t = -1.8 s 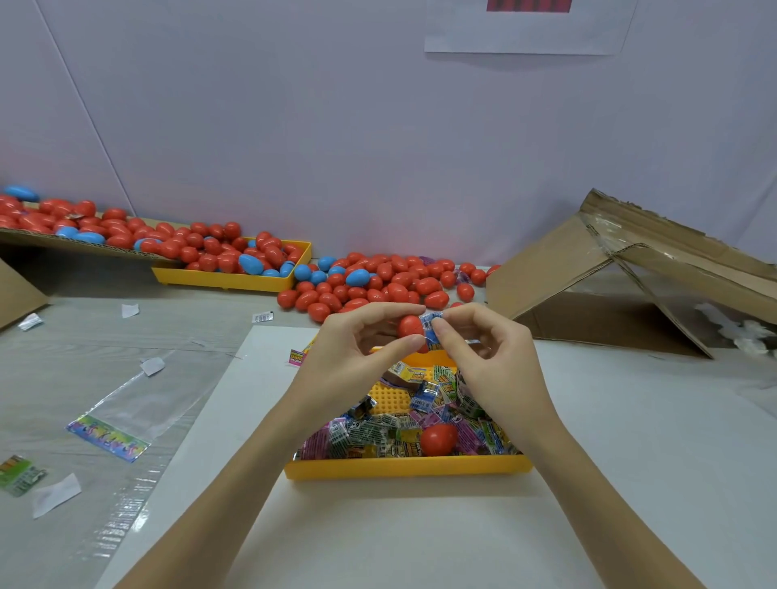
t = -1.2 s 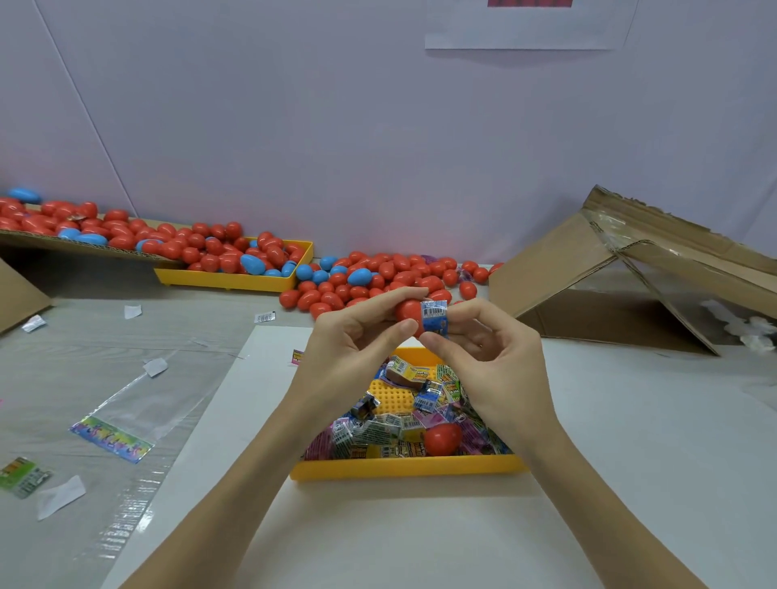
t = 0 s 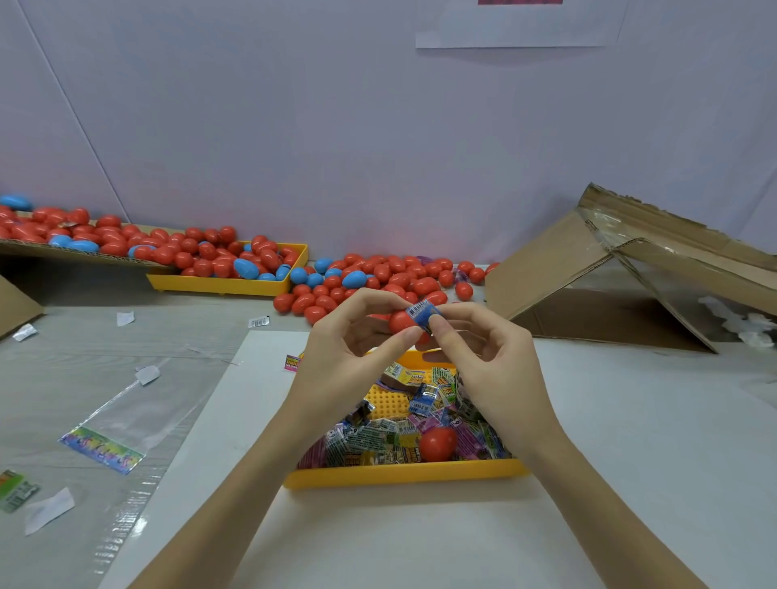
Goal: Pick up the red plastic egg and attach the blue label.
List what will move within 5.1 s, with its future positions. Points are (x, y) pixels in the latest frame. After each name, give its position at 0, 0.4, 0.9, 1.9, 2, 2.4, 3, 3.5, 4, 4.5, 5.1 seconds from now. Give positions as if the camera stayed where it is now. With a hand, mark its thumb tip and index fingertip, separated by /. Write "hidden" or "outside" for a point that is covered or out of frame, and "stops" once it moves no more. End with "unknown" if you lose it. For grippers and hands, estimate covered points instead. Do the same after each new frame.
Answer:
left hand: (418, 331)/(411, 307) (412, 327)/(405, 303) (407, 329)/(410, 297) (405, 327)/(408, 302) (407, 330)/(408, 302) (407, 331)/(410, 304) (404, 323)/(406, 310) (402, 322)/(406, 308) (405, 321)/(410, 307) (406, 328)/(414, 308) (407, 331)/(413, 290)
right hand: (436, 321)/(428, 310) (435, 324)/(428, 316) (442, 322)/(433, 320) (434, 329)/(421, 325) (436, 328)/(425, 324) (438, 327)/(427, 323) (431, 330)/(424, 319) (420, 341)/(419, 334) (417, 340)/(430, 305) (413, 345)/(417, 319) (429, 326)/(429, 302)

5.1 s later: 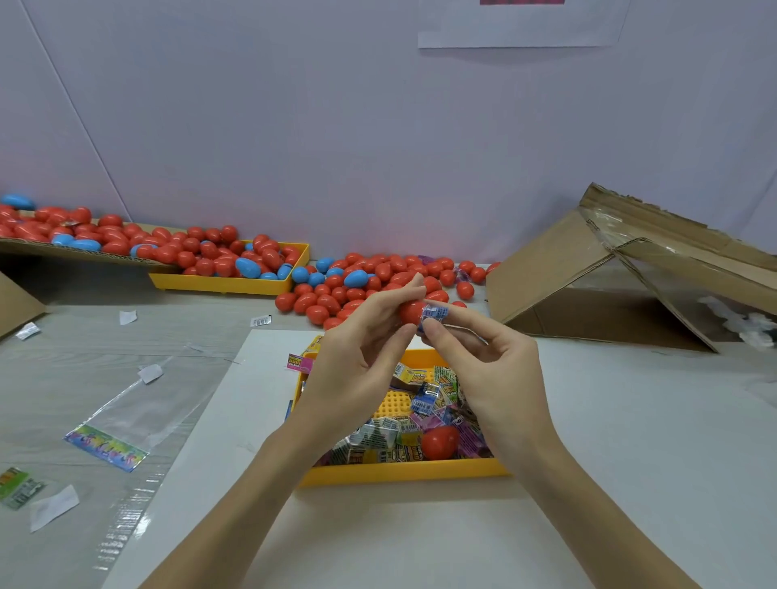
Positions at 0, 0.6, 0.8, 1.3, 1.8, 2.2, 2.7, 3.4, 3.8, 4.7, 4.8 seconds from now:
red plastic egg: (414, 313) (410, 318) (415, 314) (409, 307) (414, 311) (422, 320) (428, 332) (436, 334) (435, 330) (424, 333) (423, 332)
blue label sleeve: (432, 316) (426, 324) (429, 321) (429, 315) (424, 322) (421, 336) (421, 344) (421, 335) (419, 334) (422, 344) (427, 344)
left hand: (410, 329)/(416, 289) (408, 322)/(412, 281) (415, 326)/(416, 277) (410, 319)/(406, 278) (397, 321)/(408, 284) (407, 320)/(425, 289) (409, 324)/(425, 303) (403, 315)/(429, 300) (411, 315)/(431, 301) (410, 331)/(424, 310) (415, 336)/(423, 312)
right hand: (432, 324)/(431, 301) (419, 337)/(431, 297) (422, 334)/(431, 294) (422, 331)/(427, 303) (426, 327)/(413, 311) (427, 318)/(401, 319) (424, 327)/(396, 321) (424, 324)/(395, 327) (429, 323)/(398, 318) (438, 327)/(417, 321) (438, 327)/(424, 325)

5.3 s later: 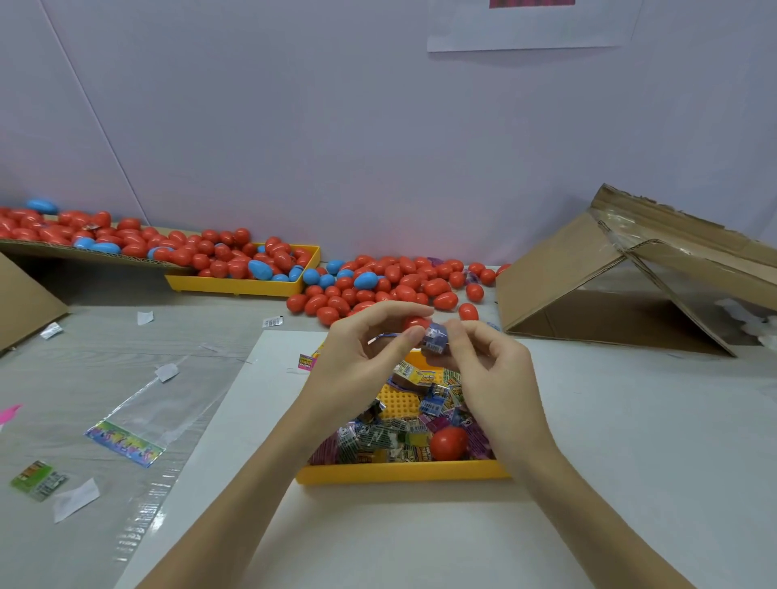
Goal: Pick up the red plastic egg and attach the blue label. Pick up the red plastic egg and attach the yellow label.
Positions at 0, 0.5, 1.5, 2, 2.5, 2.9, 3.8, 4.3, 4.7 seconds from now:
red plastic egg: (419, 329) (415, 322) (177, 310) (64, 363) stops
blue label sleeve: (435, 339) (443, 326) (427, 376) (451, 345) hidden hidden hidden hidden hidden
red plastic egg: (341, 326) (341, 326) (341, 326) (341, 326) (341, 326) (355, 321) (427, 336) (421, 333) (391, 324)
left hand: (418, 330)/(430, 310) (417, 320)/(424, 299) (197, 323)/(197, 299) (343, 321)/(350, 313) (403, 378)/(409, 365) (368, 316)/(373, 305) (415, 325)/(428, 321) (419, 330)/(428, 321) (386, 310)/(397, 310)
right hand: (448, 325)/(432, 328) (444, 329)/(447, 309) (440, 367)/(417, 366) (462, 343)/(450, 330) (479, 347)/(444, 328) (416, 386)/(402, 360) (412, 357)/(425, 302) (416, 356)/(419, 303) (416, 352)/(415, 313)

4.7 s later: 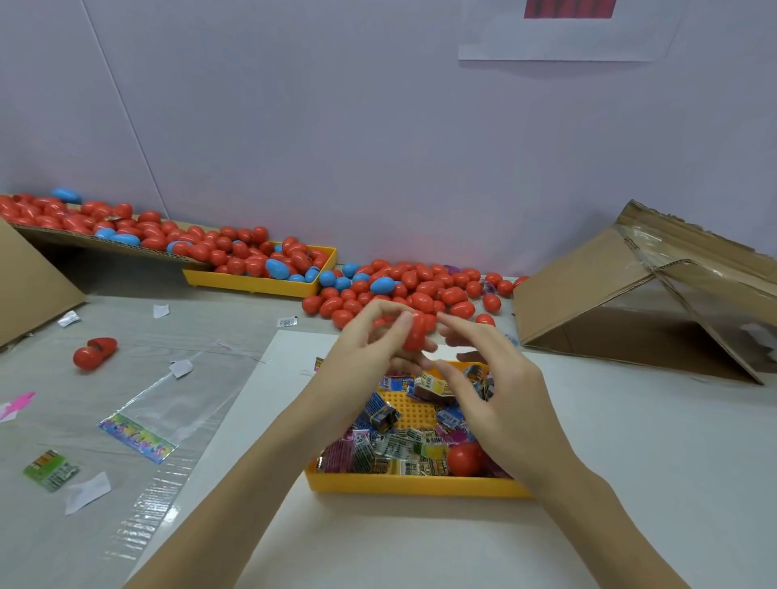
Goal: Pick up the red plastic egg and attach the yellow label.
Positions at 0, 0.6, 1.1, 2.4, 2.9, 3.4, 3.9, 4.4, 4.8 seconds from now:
red plastic egg: (413, 332) (388, 329) (402, 338) (387, 347) (390, 348) (427, 351) (440, 364) (436, 355) (436, 353)
yellow label sleeve: (433, 389) (432, 390) (428, 388) (442, 355) (441, 357) (472, 337) (455, 341) stops
left hand: (408, 317)/(419, 318) (396, 321)/(406, 316) (393, 325)/(421, 330) (434, 340)/(428, 352) (439, 343)/(430, 356) (437, 361)/(445, 335) (445, 365)/(443, 340) (443, 355)/(443, 327) (445, 350)/(445, 330)
right hand: (437, 362)/(438, 322) (433, 387)/(430, 373) (439, 389)/(436, 387) (459, 341)/(442, 350) (448, 352)/(438, 346) (480, 326)/(477, 329) (465, 342)/(461, 333) (466, 342)/(462, 332) (465, 343)/(458, 339)

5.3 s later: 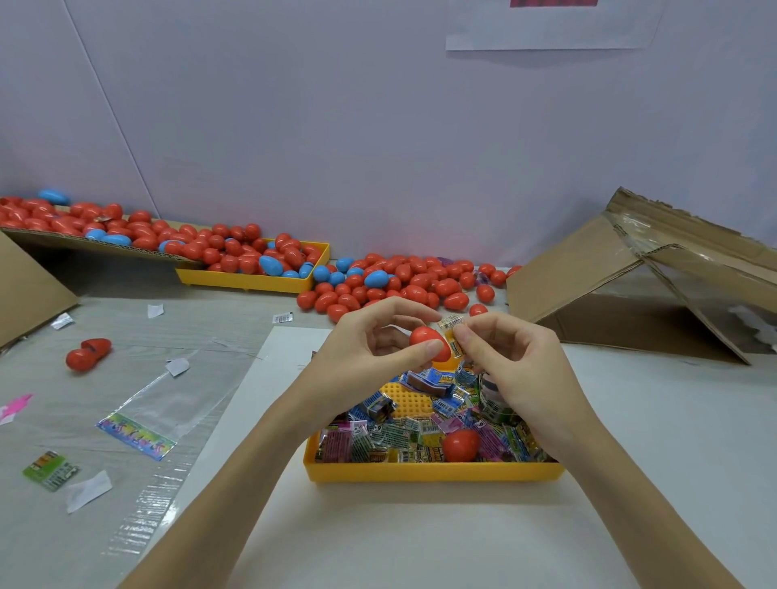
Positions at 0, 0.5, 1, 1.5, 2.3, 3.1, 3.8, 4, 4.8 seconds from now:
red plastic egg: (430, 344) (431, 348) (430, 348) (433, 350) (427, 342) (424, 329) (426, 336) (436, 341) (442, 338)
yellow label sleeve: (450, 334) (452, 337) (452, 338) (452, 342) (447, 335) (445, 328) (440, 343) (450, 353) (449, 349)
left hand: (442, 343)/(441, 315) (441, 348)/(442, 325) (441, 347)/(442, 325) (443, 348)/(443, 329) (439, 344)/(436, 326) (433, 338)/(433, 306) (424, 348)/(432, 298) (441, 359)/(451, 303) (439, 352)/(441, 310)
right hand: (459, 329)/(451, 331) (461, 334)/(453, 335) (459, 334)/(453, 336) (463, 334)/(450, 340) (457, 341)/(448, 337) (442, 344)/(438, 323) (443, 331)/(421, 346) (448, 332)/(423, 347) (451, 329)/(431, 339)

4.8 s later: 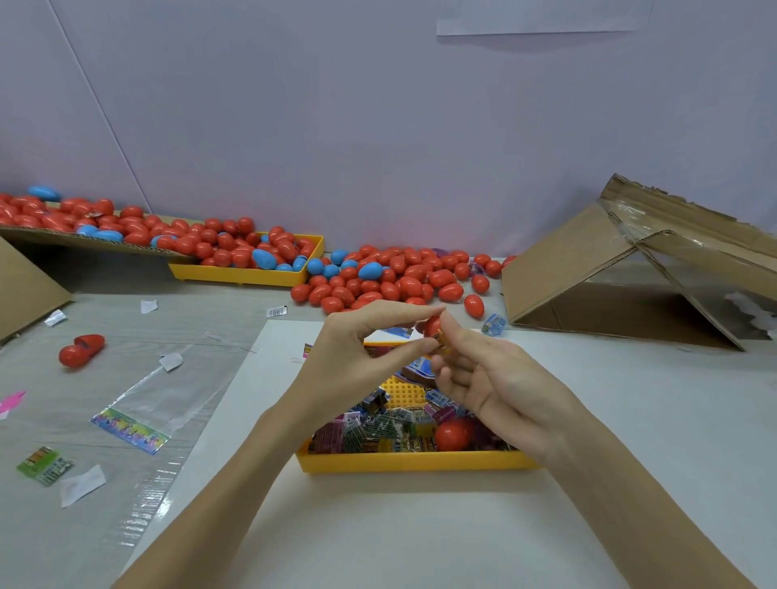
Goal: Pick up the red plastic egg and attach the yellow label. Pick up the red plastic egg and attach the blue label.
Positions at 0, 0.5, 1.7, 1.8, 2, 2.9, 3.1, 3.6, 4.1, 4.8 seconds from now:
red plastic egg: (433, 328) (428, 326) (711, 251) (735, 245) (735, 245) hidden hidden hidden hidden hidden
red plastic egg: (474, 306) (474, 306) (474, 306) (474, 306) (474, 306) (474, 297) (469, 314) (429, 333) (425, 323) (426, 318)
left hand: (429, 343)/(432, 300) (417, 341)/(424, 297) (402, 349)/(410, 340) (403, 350)/(409, 341) (403, 350)/(407, 347) (403, 355)/(423, 341) (407, 361)/(421, 352) (425, 346)/(433, 313) (431, 343)/(433, 291) (436, 339)/(434, 283)
right hand: (440, 319)/(421, 329) (441, 323)/(426, 314) (644, 218)/(639, 194) (621, 226)/(608, 201) (500, 277)/(482, 268) (466, 308)/(467, 281) (464, 327)/(463, 300) (421, 343)/(422, 317) (419, 336)/(415, 295) (431, 323)/(408, 296)

